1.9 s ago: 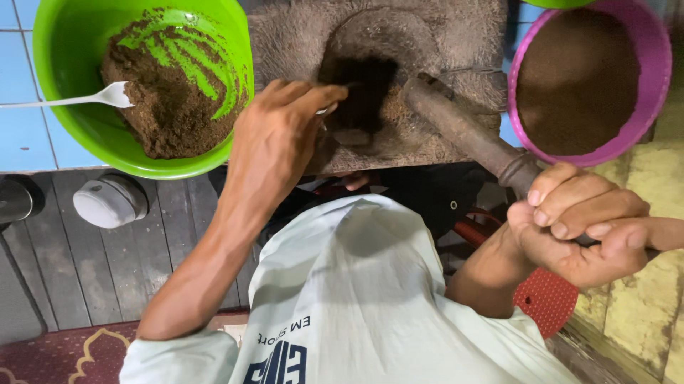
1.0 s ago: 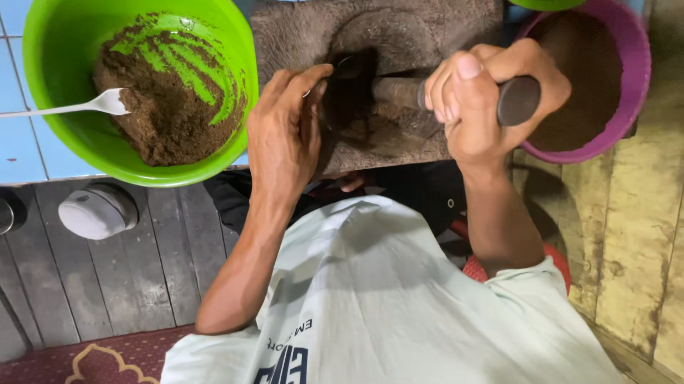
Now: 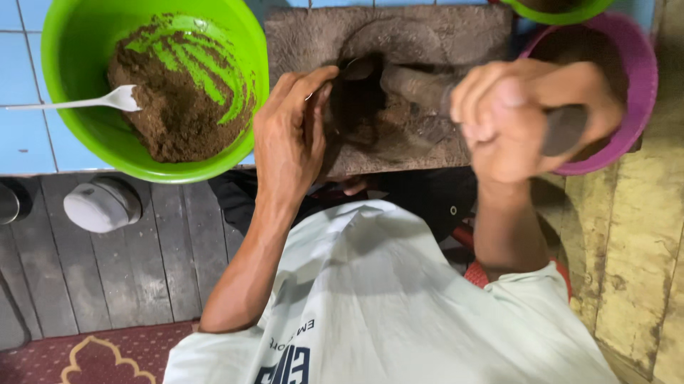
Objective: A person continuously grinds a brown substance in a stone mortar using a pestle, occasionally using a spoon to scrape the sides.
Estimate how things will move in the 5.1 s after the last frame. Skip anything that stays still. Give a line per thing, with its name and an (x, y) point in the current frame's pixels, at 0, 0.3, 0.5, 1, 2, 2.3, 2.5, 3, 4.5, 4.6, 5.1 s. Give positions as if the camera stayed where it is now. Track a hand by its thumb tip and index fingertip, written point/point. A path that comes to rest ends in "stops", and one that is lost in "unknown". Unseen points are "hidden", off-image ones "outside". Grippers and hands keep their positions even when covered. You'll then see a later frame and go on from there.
dark brown pestle: (451, 99) (419, 113) (460, 129) (509, 183) (506, 184) (505, 180) (501, 181) (499, 180) (528, 179) stops
small metal spoon: (333, 79) (333, 82) (333, 81) (358, 125) (377, 113) (382, 110) (385, 95) (375, 119) (381, 120) (381, 105) (378, 113)
left hand: (321, 90)/(335, 72) (321, 91)/(336, 72) (328, 88)/(337, 70) (366, 125)/(366, 119) (381, 118)/(381, 113) (389, 112)/(397, 99) (386, 95)/(394, 80) (377, 119)/(381, 108) (378, 121)/(389, 108) (372, 105)/(385, 93) (378, 112)/(387, 100)
right hand: (491, 79)/(484, 137) (446, 82)/(451, 128) (516, 131)/(511, 162) (636, 260)/(575, 257) (608, 244)/(593, 252) (607, 244)/(588, 248) (599, 247)/(561, 248) (600, 242)/(574, 246) (671, 271)/(622, 259) (671, 269)/(622, 258) (667, 257)/(624, 253)

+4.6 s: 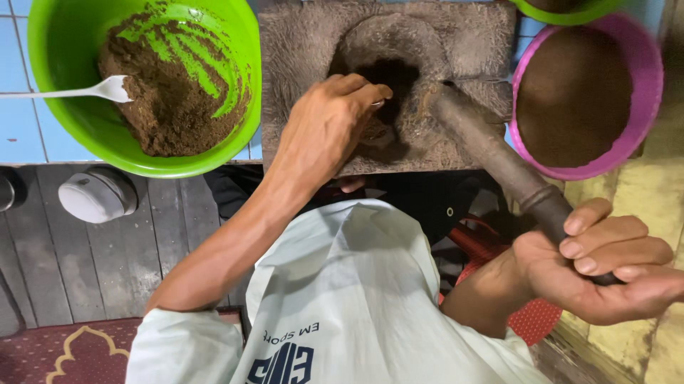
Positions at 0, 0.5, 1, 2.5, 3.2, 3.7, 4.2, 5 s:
dark brown pestle: (528, 188) (530, 184) (529, 167) (472, 124) (428, 129) (461, 171) (513, 204) (507, 200)
small metal spoon: (378, 103) (375, 112) (342, 71) (331, 73) (326, 79) (343, 89) (383, 104) (367, 109)
left hand: (369, 104)/(383, 92) (374, 111)/(384, 99) (335, 76)/(349, 63) (329, 80)/(341, 63) (325, 86)/(338, 68) (345, 93)/(354, 81) (383, 105)/(386, 98) (364, 111)/(373, 100)
right hand: (670, 288)/(619, 273) (667, 275)/(622, 268) (681, 239)/(624, 238) (550, 120)/(570, 138) (478, 107)/(455, 164) (534, 203)/(548, 224) (640, 288)/(621, 286) (634, 281)/(565, 278)

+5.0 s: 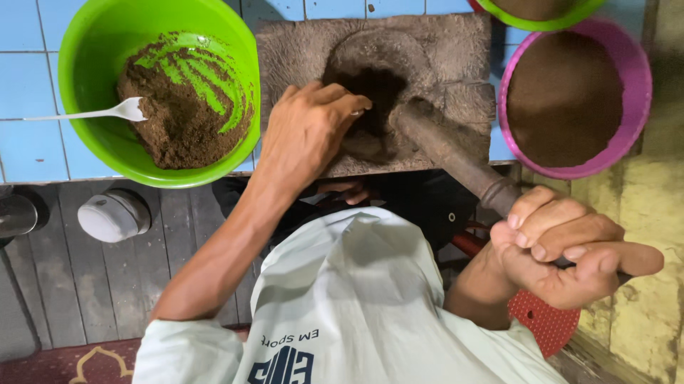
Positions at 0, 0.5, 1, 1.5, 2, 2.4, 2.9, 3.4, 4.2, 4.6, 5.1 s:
dark brown pestle: (492, 188) (429, 130) (392, 123) (388, 108) (386, 102) (411, 110) (510, 159) (534, 167) (529, 177) (525, 174) (482, 158)
small metal spoon: (359, 112) (338, 92) (337, 85) (331, 83) (330, 78) (332, 79) (378, 91) (384, 105) (372, 144) (351, 146) (351, 104)
left hand: (356, 114)/(364, 104) (342, 90)/(351, 80) (337, 89)/(346, 80) (333, 87)/(342, 75) (330, 83)/(342, 69) (329, 84)/(341, 69) (378, 90)/(388, 77) (374, 109)/(393, 97) (366, 138)/(391, 124) (349, 150)/(365, 134) (342, 100)/(355, 90)
right hand: (612, 255)/(552, 260) (479, 133)/(489, 145) (425, 105)/(432, 133) (417, 67)/(433, 99) (414, 56)/(433, 90) (453, 79)/(466, 110) (650, 215)/(584, 235) (661, 235)/(610, 253) (659, 242)/(610, 254) (651, 235)/(614, 250) (605, 202)/(542, 227)

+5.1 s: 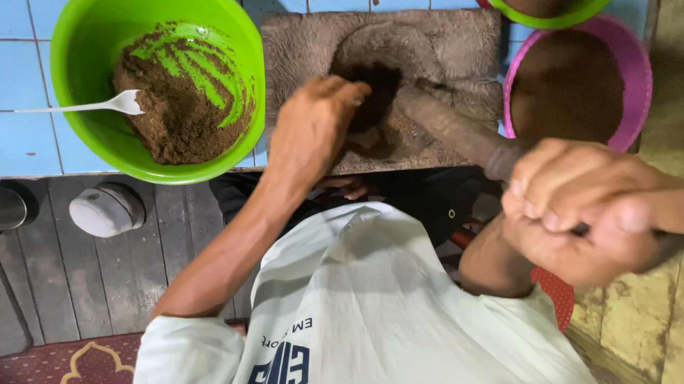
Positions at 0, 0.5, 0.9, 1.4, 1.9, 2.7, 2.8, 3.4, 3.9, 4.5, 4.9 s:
dark brown pestle: (498, 157) (435, 120) (435, 121) (476, 148) (503, 166) (496, 174) (495, 175) (493, 175) (494, 180) (492, 178) (492, 167)
small metal spoon: (358, 100) (344, 89) (338, 86) hidden hidden hidden hidden hidden (361, 123) (352, 113) (346, 106)
left hand: (349, 96)/(362, 85) (344, 90)/(355, 75) (343, 83)/(355, 74) (363, 92)/(377, 89) (386, 116)/(393, 116) (378, 122)/(387, 111) (368, 121)/(386, 103) (354, 141)/(371, 124) (360, 123)/(372, 109) (365, 131)/(378, 118) (345, 109)/(358, 100)
right hand: (628, 204)/(559, 227) (496, 109)/(509, 131) (488, 102)/(477, 154) (516, 139)/(503, 184) (576, 185)/(559, 213) (569, 222)/(553, 230) (566, 221)/(552, 230) (568, 224)/(550, 231) (565, 227)/(549, 237) (568, 228)/(550, 236) (579, 196)/(559, 211)

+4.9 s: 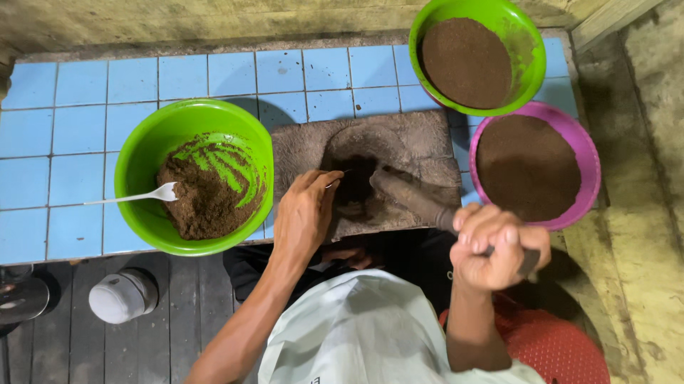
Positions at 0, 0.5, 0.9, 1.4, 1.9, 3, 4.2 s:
dark brown pestle: (445, 218) (391, 188) (387, 196) (400, 175) (379, 170) (380, 183) (394, 171)
small metal spoon: (333, 182) (322, 178) stops
left hand: (333, 184)/(343, 177) (325, 177)/(332, 162) (324, 176)/(330, 159) (321, 171)/(329, 157) (321, 174)/(329, 158) stops
right hand: (511, 234)/(501, 248) (416, 163)/(428, 180) (407, 190)/(419, 200) (448, 161)/(438, 191) (402, 145)/(407, 147) (406, 175)/(406, 164) (427, 142)/(420, 148)

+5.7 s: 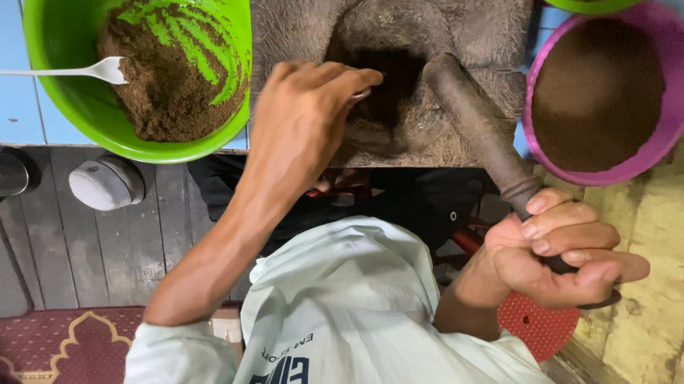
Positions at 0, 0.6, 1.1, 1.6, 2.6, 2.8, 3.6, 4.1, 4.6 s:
dark brown pestle: (515, 181) (512, 181) (512, 181) (510, 181) (416, 113) (441, 111) (444, 108) (426, 137) (489, 185)
small metal spoon: (360, 95) (380, 63) (368, 99) (346, 117) (332, 61) (329, 60) (326, 61) (317, 70) hidden
left hand: (363, 90)/(377, 76) (374, 60)/(389, 53) (359, 99)/(382, 87) (344, 112)/(363, 102) (320, 80)/(341, 49) (314, 86)/(338, 46) (311, 86)/(334, 47) (314, 72)/(330, 41) (368, 77)/(384, 68)
right hand: (616, 266)/(582, 256) (610, 268)/(574, 256) (610, 268)/(572, 258) (610, 266)/(571, 255) (481, 96)/(485, 125) (519, 102)/(520, 114) (532, 91)/(498, 126) (460, 145)/(515, 153) (627, 280)/(578, 260)

